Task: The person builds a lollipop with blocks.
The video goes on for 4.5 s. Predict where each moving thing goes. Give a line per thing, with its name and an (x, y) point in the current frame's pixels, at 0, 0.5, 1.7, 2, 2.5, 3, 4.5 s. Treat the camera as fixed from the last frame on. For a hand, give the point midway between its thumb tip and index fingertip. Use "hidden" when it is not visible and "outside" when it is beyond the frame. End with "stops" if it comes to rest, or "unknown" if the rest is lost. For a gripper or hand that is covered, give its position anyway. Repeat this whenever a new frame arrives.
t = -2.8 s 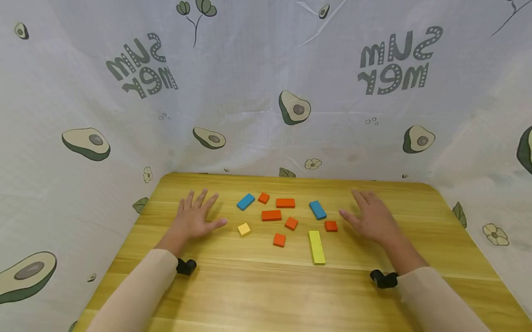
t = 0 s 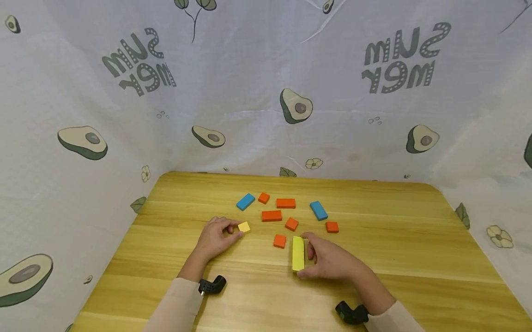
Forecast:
long yellow block: (298, 254) (269, 265) (275, 259) stops
small yellow square block: (244, 227) (244, 227) (245, 228) (245, 229) (247, 230) (250, 230) (274, 237)
left hand: (250, 232) (251, 231) (252, 231) (252, 231) (253, 232) (256, 234) (280, 236)
right hand: (308, 256) (279, 267) (285, 260) stops

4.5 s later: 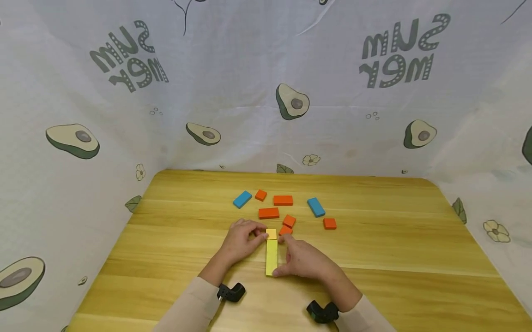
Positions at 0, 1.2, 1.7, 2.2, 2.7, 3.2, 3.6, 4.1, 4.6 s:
orange rectangular block: (269, 213) (269, 213) (269, 213) (269, 213) (269, 213) (270, 213) (272, 217) (274, 221) (273, 223)
small orange square block: (285, 231) (285, 231) (293, 220) stops
small orange square block: (289, 221) (289, 221) (294, 210) stops
left hand: (277, 234) (284, 246) stops
right hand: (283, 259) (284, 258) (293, 236) (293, 219) (286, 213) (287, 216) (289, 217) (291, 223) (290, 226)

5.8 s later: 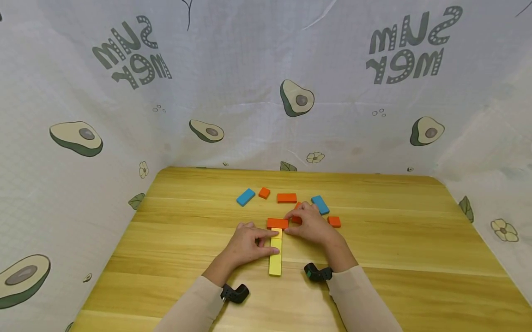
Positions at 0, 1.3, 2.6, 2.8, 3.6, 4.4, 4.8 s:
small orange square block: (297, 219) (297, 219) (297, 217) (297, 217) (297, 217) (289, 214) (279, 218)
right hand: (294, 227) (297, 224) (310, 221) (310, 221) (311, 223) (301, 219) (290, 221)

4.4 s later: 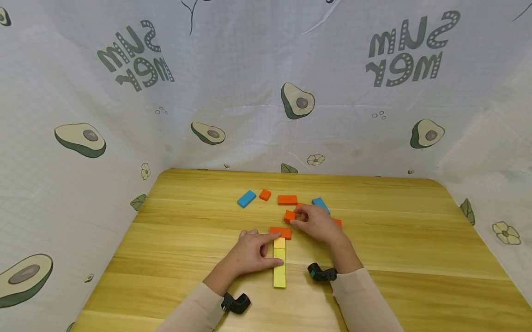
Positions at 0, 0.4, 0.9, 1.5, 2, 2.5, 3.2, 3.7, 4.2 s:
small orange square block: (290, 216) (280, 220) (277, 222) stops
right hand: (301, 220) (291, 223) (288, 222) (286, 223) (286, 224) (286, 224) (286, 222) (311, 207) (314, 209)

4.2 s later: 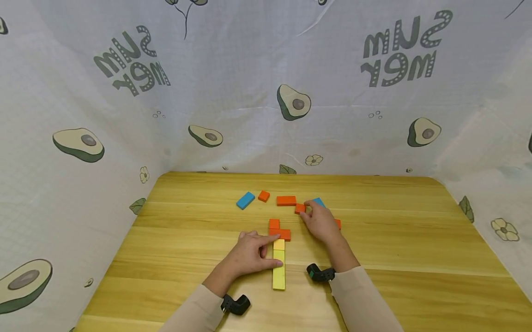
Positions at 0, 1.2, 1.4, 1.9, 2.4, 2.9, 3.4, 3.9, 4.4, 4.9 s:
small orange square block: (300, 209) (289, 217) (287, 222) stops
blue rectangular block: (319, 203) (319, 203) (319, 203) (319, 203) (319, 203) (319, 203) (320, 207) (316, 209) (305, 216) (297, 221)
right hand: (313, 210) (300, 220) (298, 223) (298, 223) (297, 224) (299, 221) (330, 207) (325, 210) (313, 218) (306, 223)

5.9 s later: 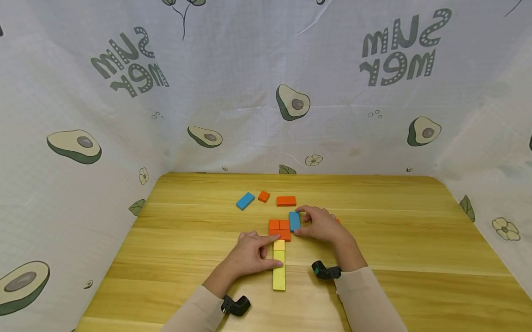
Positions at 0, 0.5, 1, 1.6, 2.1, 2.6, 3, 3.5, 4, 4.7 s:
blue rectangular block: (245, 201) (245, 201) (246, 201) (250, 206) (254, 215) (262, 220) stops
left hand: (292, 252) (292, 251) (263, 204) (262, 203) (264, 216) (272, 218) stops

